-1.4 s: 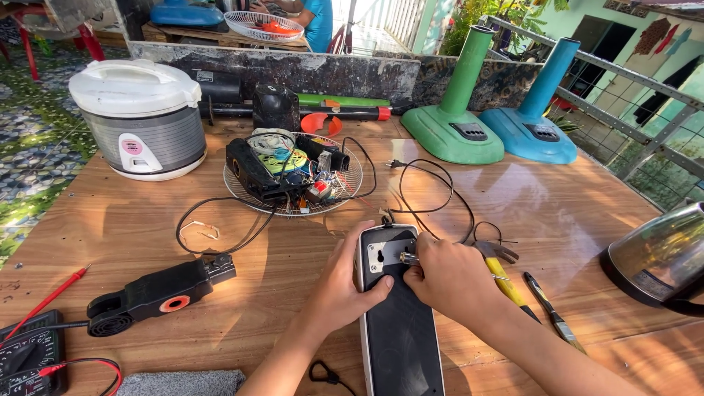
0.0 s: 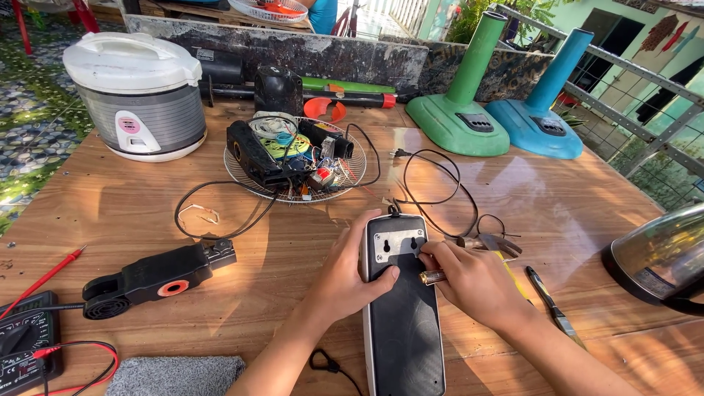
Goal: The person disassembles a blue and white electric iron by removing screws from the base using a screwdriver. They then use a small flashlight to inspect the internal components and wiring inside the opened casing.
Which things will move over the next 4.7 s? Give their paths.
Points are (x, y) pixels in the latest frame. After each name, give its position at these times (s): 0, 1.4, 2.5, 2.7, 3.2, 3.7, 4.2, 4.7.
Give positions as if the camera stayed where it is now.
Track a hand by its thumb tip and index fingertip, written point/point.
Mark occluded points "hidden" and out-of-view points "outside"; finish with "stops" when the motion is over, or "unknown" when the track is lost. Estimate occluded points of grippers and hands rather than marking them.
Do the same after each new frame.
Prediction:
black and white appliance base with metal plate: (403, 308) (402, 302) (403, 306) (403, 305) (404, 309) (406, 293) (403, 259) (401, 254)
clear-handled tester screwdriver: (436, 276) (446, 272) (447, 276) (455, 272) (461, 279) (489, 215) (431, 229) (417, 256)
right hand: (436, 266)/(427, 261) (434, 261)/(428, 249) (433, 258)/(433, 260) (438, 256)/(435, 253) (459, 288)/(458, 277) (489, 201)/(490, 200) (428, 226)/(443, 215) (410, 272)/(398, 264)

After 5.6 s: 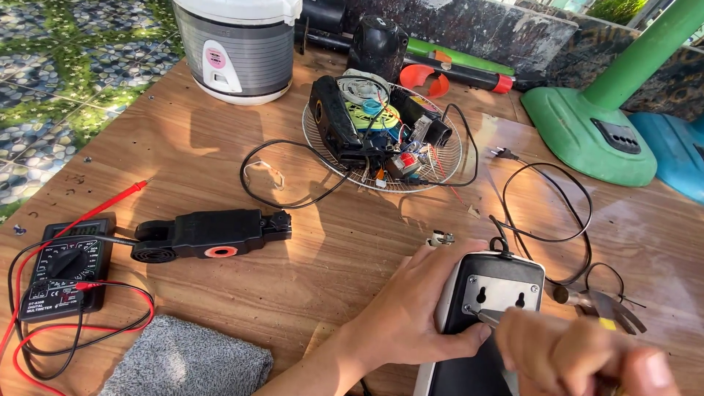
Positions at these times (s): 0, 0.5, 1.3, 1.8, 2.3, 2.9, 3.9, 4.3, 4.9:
black and white appliance base with metal plate: (484, 328) (482, 330) (488, 331) (496, 305) (514, 298) (497, 309) (498, 327) (488, 335) (490, 342)
clear-handled tester screwdriver: (500, 328) (501, 336) (511, 342) (538, 344) outside (602, 375) (594, 372) (573, 350) (571, 349)
left hand: (479, 334)/(483, 248) (478, 332)/(482, 247) (486, 333)/(489, 249) (489, 330)/(474, 235) (495, 329)/(503, 318) (482, 315)/(486, 310) (489, 311)/(489, 314) (492, 314)/(487, 309) (489, 310)/(478, 314)
right hand: (609, 294)/(604, 365) (612, 350)/(594, 364) (675, 378)/outside outside outside (579, 392)/(584, 349) (506, 375)/(578, 352) (536, 347)/(598, 345) (544, 343)/(591, 338)

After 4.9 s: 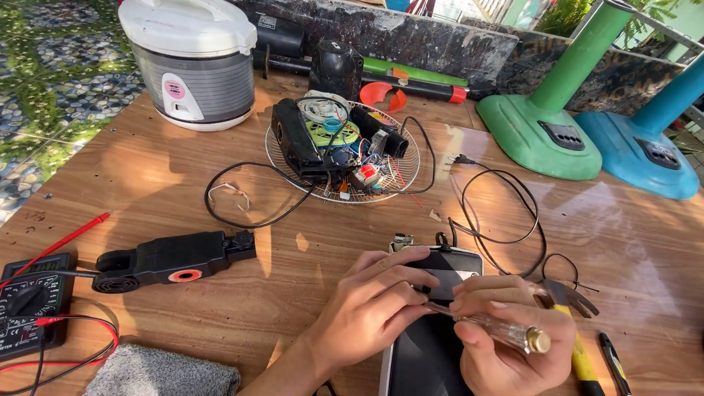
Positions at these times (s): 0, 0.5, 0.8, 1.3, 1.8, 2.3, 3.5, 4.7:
black and white appliance base with metal plate: (431, 330) (430, 334) (433, 337) (437, 324) (439, 311) (439, 308) (441, 325) (460, 346)
clear-handled tester screwdriver: (489, 326) (486, 342) (481, 331) (483, 340) (478, 342) (485, 338) (492, 330) (500, 285)
left hand: (429, 301)/(420, 305) (437, 305)/(437, 307) (444, 314)/(441, 302) (447, 312)/(446, 309) (451, 311)/(449, 312) (449, 312)/(450, 309) (425, 305)/(431, 305) (421, 303)/(415, 317)
right hand: (467, 323)/(506, 314) (464, 356)/(518, 308) (486, 346)/(469, 316) (485, 357)/(480, 328) (533, 385)/(513, 341) (520, 343)/(500, 319) (517, 345)/(482, 323) (505, 264)/(498, 265)

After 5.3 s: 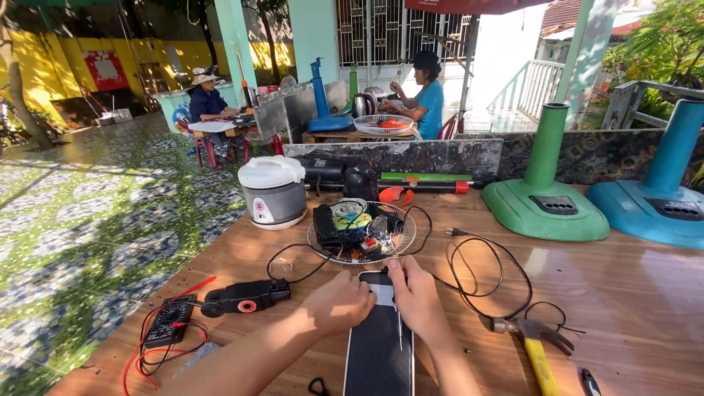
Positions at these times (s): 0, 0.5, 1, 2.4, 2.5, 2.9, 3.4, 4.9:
black and white appliance base with metal plate: (381, 339) (377, 337) (369, 340) (374, 335) (374, 335) (375, 336) (376, 338) (379, 324)
left hand: (362, 300)/(360, 301) (359, 315)/(362, 319) (357, 302)/(355, 305) (353, 312)/(357, 314) (353, 312)/(358, 313) (360, 303)/(360, 307) (358, 306)/(359, 312) (371, 318)/(361, 306)
right hand: (393, 261)/(385, 268) (387, 262)/(387, 279) (384, 267)/(390, 289) (382, 270)/(396, 290) (382, 269)/(396, 290) (383, 276)/(394, 291) (384, 275)/(397, 295) (390, 287)/(405, 298)

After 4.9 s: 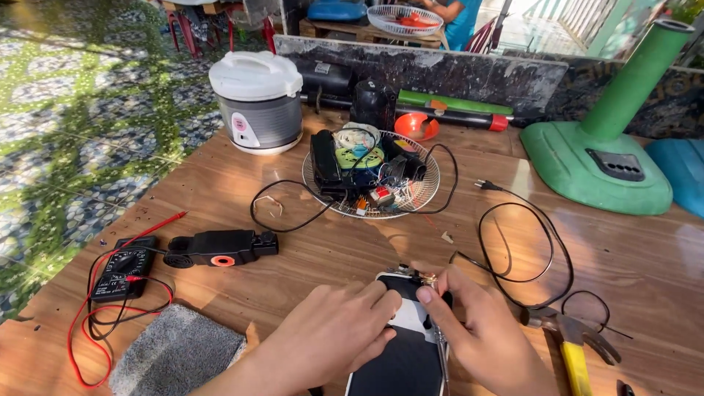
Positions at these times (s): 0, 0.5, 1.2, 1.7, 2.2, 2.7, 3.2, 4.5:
black and white appliance base with metal plate: (401, 346) (392, 329) (395, 340) (400, 339) (400, 338) (398, 334) (394, 332) (396, 310)
clear-handled tester screwdriver: (436, 324) (421, 307) (428, 296) (435, 315) (422, 317) (388, 344) (379, 353) hidden
left hand: (390, 334)/(378, 317) (363, 321)/(371, 318) (380, 338)/(377, 299) (389, 343)/(394, 282) (386, 345)/(388, 285) (390, 345)/(389, 284) (380, 342)/(392, 321) (365, 318)/(366, 325)
right hand: (422, 295)/(441, 311) (408, 305)/(411, 279) (420, 294)/(437, 309) (442, 313)/(457, 300) (427, 321)/(438, 305) (370, 335)/(380, 333) (378, 367)/(365, 322) (342, 330)/(342, 340)

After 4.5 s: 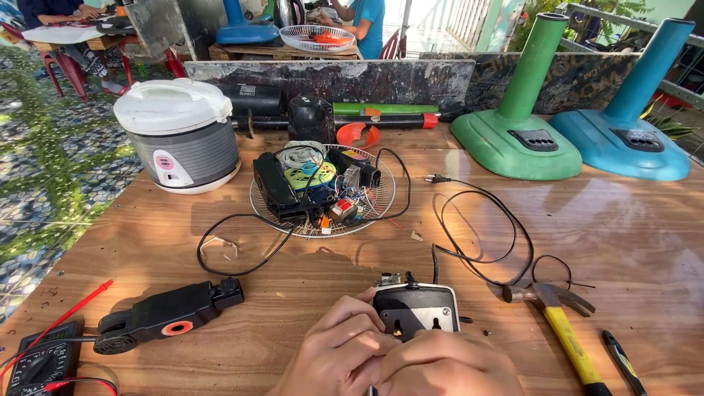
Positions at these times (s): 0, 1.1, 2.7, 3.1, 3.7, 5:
clear-handled tester screwdriver: hidden (444, 355) hidden (407, 379) hidden hidden
left hand: (388, 348)/(385, 355) (398, 356)/(408, 343) (380, 356)/(407, 355) (405, 358)/(407, 352) (375, 363)/(402, 350) (384, 343)/(392, 352)
right hand: (380, 374)/(382, 387) (416, 365)/(468, 342) (387, 389)/(360, 395) (410, 358)/(394, 358) (362, 341)/(353, 357) (386, 378)/(401, 389)

